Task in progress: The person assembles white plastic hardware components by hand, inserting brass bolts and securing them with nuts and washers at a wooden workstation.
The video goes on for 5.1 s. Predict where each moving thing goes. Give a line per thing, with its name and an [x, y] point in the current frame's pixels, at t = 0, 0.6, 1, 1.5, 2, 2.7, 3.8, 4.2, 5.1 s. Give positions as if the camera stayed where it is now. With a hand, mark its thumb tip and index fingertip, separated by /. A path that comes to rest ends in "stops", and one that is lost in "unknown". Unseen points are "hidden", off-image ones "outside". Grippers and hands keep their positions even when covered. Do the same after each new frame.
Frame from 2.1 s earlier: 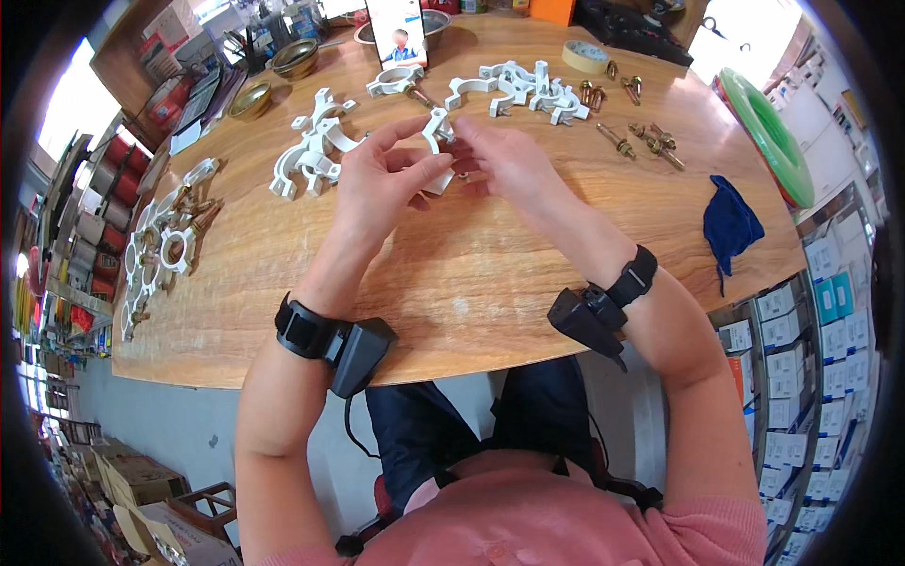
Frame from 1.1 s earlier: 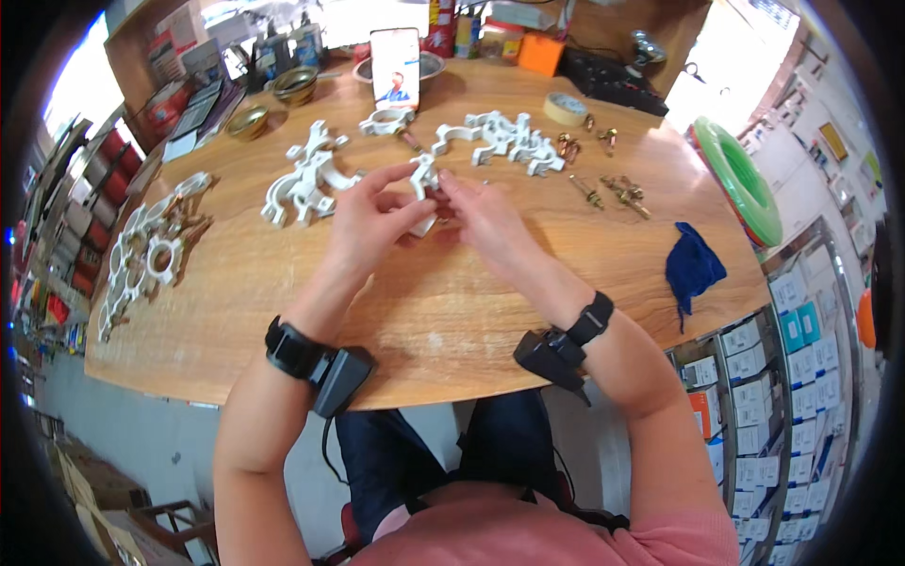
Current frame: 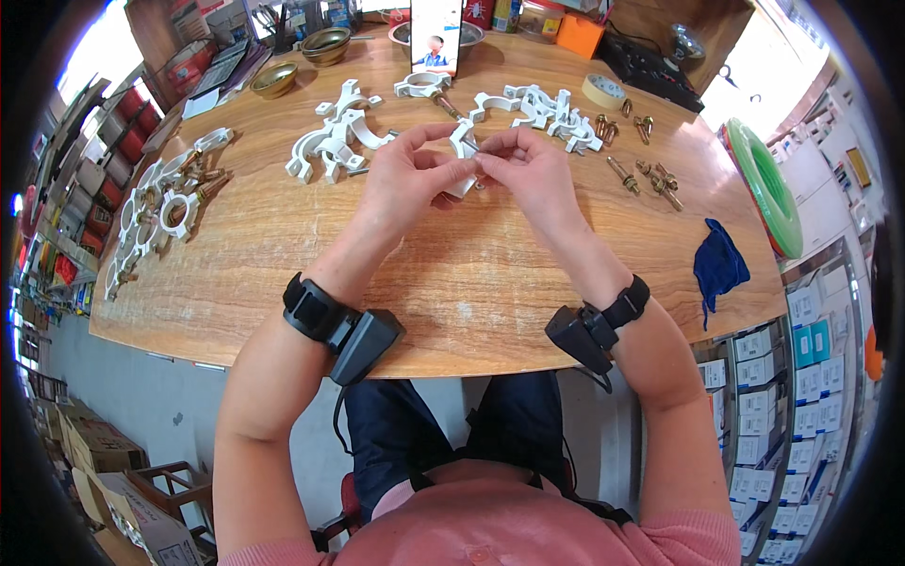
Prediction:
white clamp half with threaded boss: [461, 183] [442, 173] [447, 182] [442, 184] [417, 174] [348, 142] [293, 137] [340, 130] [406, 167]
plain white curved clamp half: hidden hidden hidden hidden hidden hidden hidden [444, 70] [433, 136]
left hand: [470, 161]/[456, 134] [453, 130]/[459, 140] [453, 135]/[471, 133] [458, 138]/[476, 137] [417, 110]/[445, 117] [311, 87]/[359, 78] [253, 92]/[296, 76] [321, 74]/[361, 70] [389, 129]/[414, 102]
right hand: [481, 152]/[480, 145] [539, 166]/[539, 161] [485, 141]/[468, 154] [487, 140]/[467, 150] [541, 165]/[546, 166] [546, 123]/[551, 123] [344, 143]/[344, 146] [445, 96]/[451, 98] [442, 181]/[464, 164]

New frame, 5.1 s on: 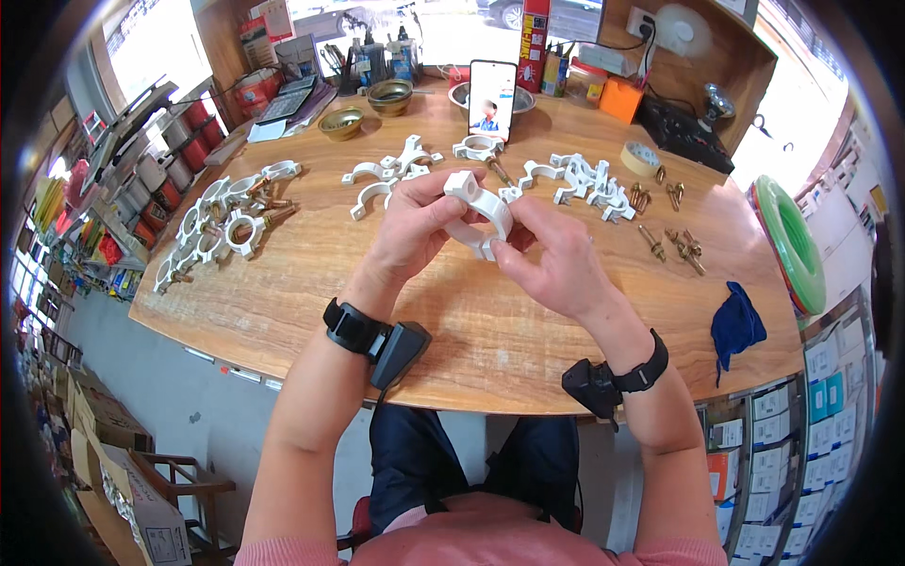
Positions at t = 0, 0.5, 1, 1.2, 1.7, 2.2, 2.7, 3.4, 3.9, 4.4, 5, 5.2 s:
white clamp half with threaded boss: [467, 231] [470, 228] [464, 229] [450, 225] [463, 243] [481, 249] [491, 242] [491, 245] [486, 218] [529, 245] [512, 250] [512, 254]
plain white curved clamp half: [491, 207] [493, 207] [493, 210] [482, 208] [495, 231] [510, 236] [517, 226] [522, 232] [507, 217] [512, 246] [491, 256] [491, 261]
small silver bolt: [570, 236] [570, 236] [570, 236] [570, 236] [571, 227] [522, 212] [521, 199] [524, 205] [522, 193] hidden hidden hidden
left hand: [456, 197]/[476, 173] [479, 212]/[489, 185] [479, 210]/[486, 185] [459, 194]/[474, 172] [464, 208]/[483, 193] [487, 221]/[505, 201] [499, 219]/[510, 194] [511, 222]/[518, 195] [517, 221]/[513, 187] [515, 206]/[525, 198] [496, 198]/[510, 211] [502, 203]/[515, 217]
right hand: [496, 246]/[514, 232] [501, 242]/[517, 231] [526, 223]/[529, 205] [600, 176]/[596, 174] [582, 233]/[583, 227] [538, 218]/[534, 205] [535, 205]/[537, 197] [539, 206]/[537, 197] [525, 213]/[528, 199] [545, 200]/[536, 192] [592, 240]/[591, 232] [589, 241]/[590, 233]

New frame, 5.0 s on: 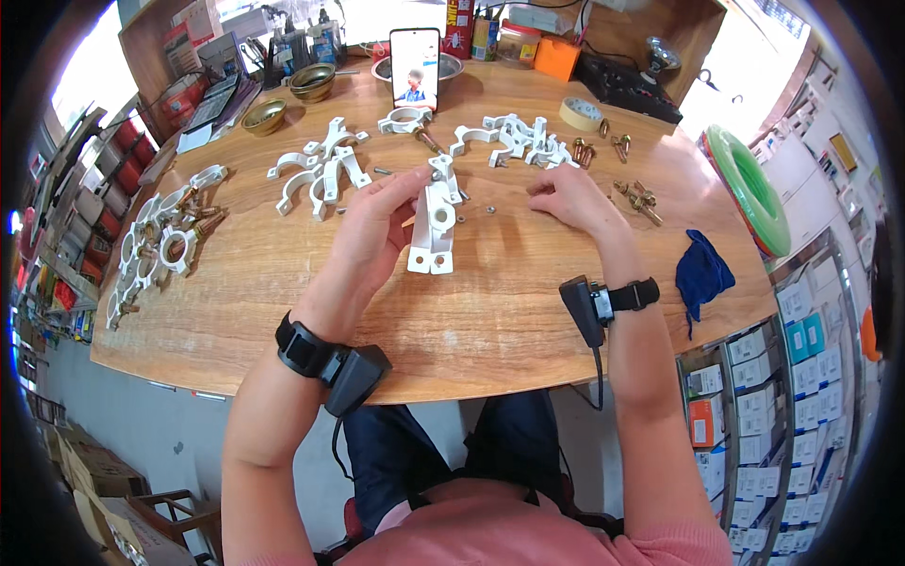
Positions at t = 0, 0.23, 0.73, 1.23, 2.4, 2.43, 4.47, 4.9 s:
white clamp half with threaded boss: [443, 222] [444, 227] [441, 193] [414, 208] [447, 236] [447, 236] [442, 256] [440, 256]
plain white curved clamp half: [421, 232] [422, 238] [421, 204] [405, 227] [422, 255] [422, 255] hidden [413, 269]
small silver bolt: hidden hidden hidden [414, 167] [452, 194] [451, 195] [454, 219] [454, 218]
small silver nut: hidden hidden hidden [524, 201] [452, 192] [451, 192] [454, 213] [455, 212]
left hand: [418, 168]/[436, 180] [425, 172]/[443, 186] [392, 159]/[412, 162] [399, 165]/[416, 171] [440, 185]/[449, 203] [439, 187]/[448, 204] [448, 205]/[454, 224] [445, 207]/[456, 223]
right hand: [534, 201]/[534, 193] [532, 203]/[533, 194] [424, 246]/[459, 229] [531, 178]/[532, 173] [469, 200]/[461, 185] [468, 201]/[458, 186] [469, 225]/[460, 203] [472, 221]/[458, 202]

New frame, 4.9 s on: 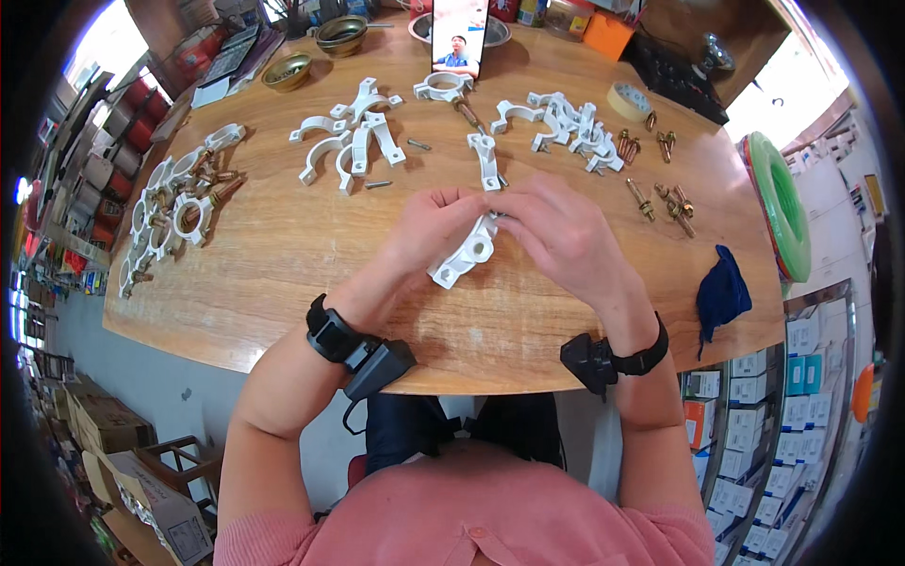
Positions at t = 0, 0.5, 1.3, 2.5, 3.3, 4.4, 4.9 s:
right hand: [514, 222]/[503, 203] [507, 230]/[502, 209] [514, 219]/[511, 201] [528, 216]/[525, 200] stops

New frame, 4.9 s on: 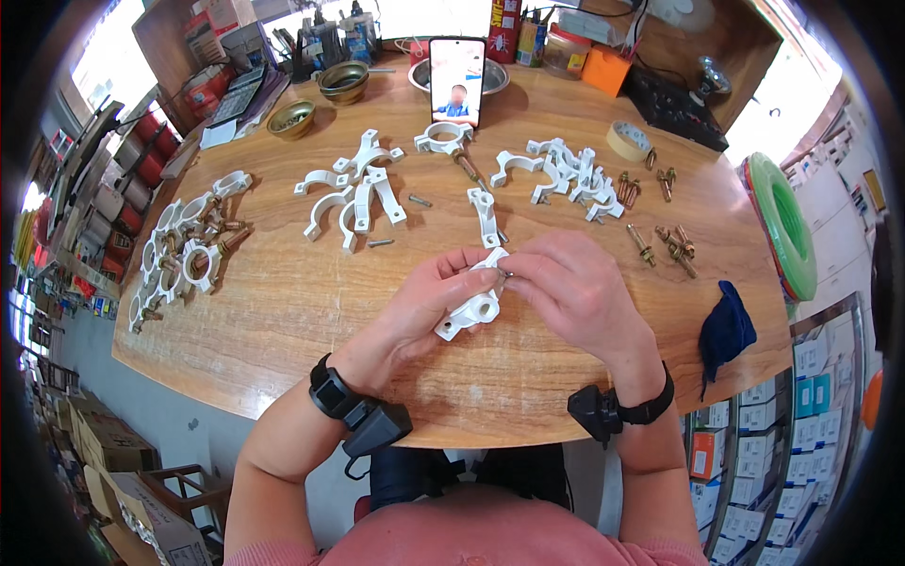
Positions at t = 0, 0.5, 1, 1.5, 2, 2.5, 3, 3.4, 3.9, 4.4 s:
small silver bolt: [505, 273] [507, 272] [505, 271] [504, 272] [507, 268] [505, 269] [500, 257] stops
small silver nut: [508, 275] [511, 274] [510, 271] [508, 274] [510, 270] [508, 271] [502, 259] stops
left hand: [494, 269]/[505, 267] [494, 268]/[506, 267] [491, 267]/[504, 264] [491, 265]/[503, 266] [493, 266]/[504, 266] [492, 266]/[504, 263] [485, 261]/[499, 255] stops

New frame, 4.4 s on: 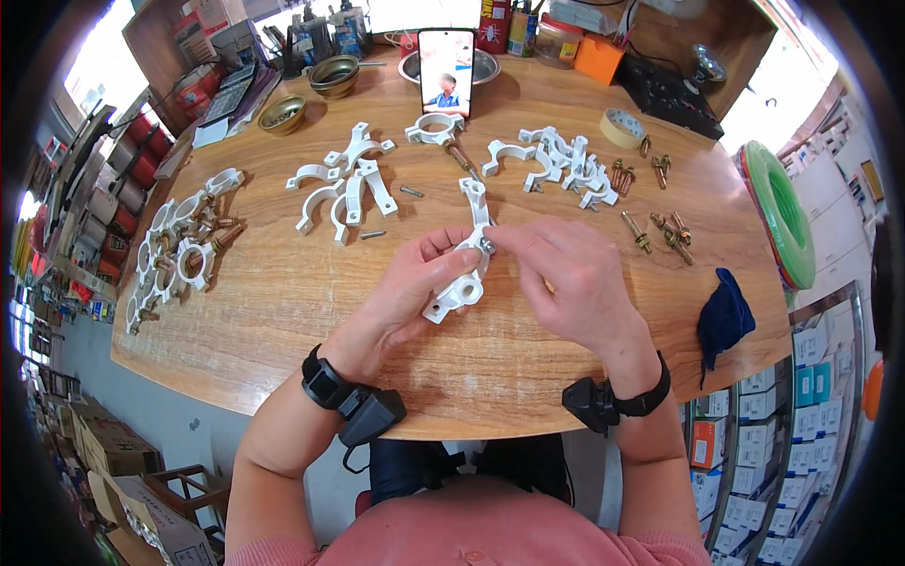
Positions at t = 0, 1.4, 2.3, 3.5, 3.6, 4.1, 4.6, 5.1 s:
white clamp half with threaded boss: [464, 289] [465, 296] [465, 262] [483, 271] [482, 271] [485, 258] stops
plain white curved clamp half: hidden hidden [452, 273] [459, 234] [454, 239] [453, 232] stops
left hand: [475, 250]/[488, 239] [479, 259]/[487, 241] [481, 233]/[493, 228] [485, 253]/[476, 221] [485, 258]/[474, 220] [489, 255]/[471, 219] stops
right hand: [529, 264]/[510, 240] [541, 269]/[518, 247] [518, 222]/[503, 206] [493, 235]/[506, 236] [489, 231]/[501, 233] [488, 228]/[495, 231] [493, 225]/[497, 233] [488, 230]/[495, 235]

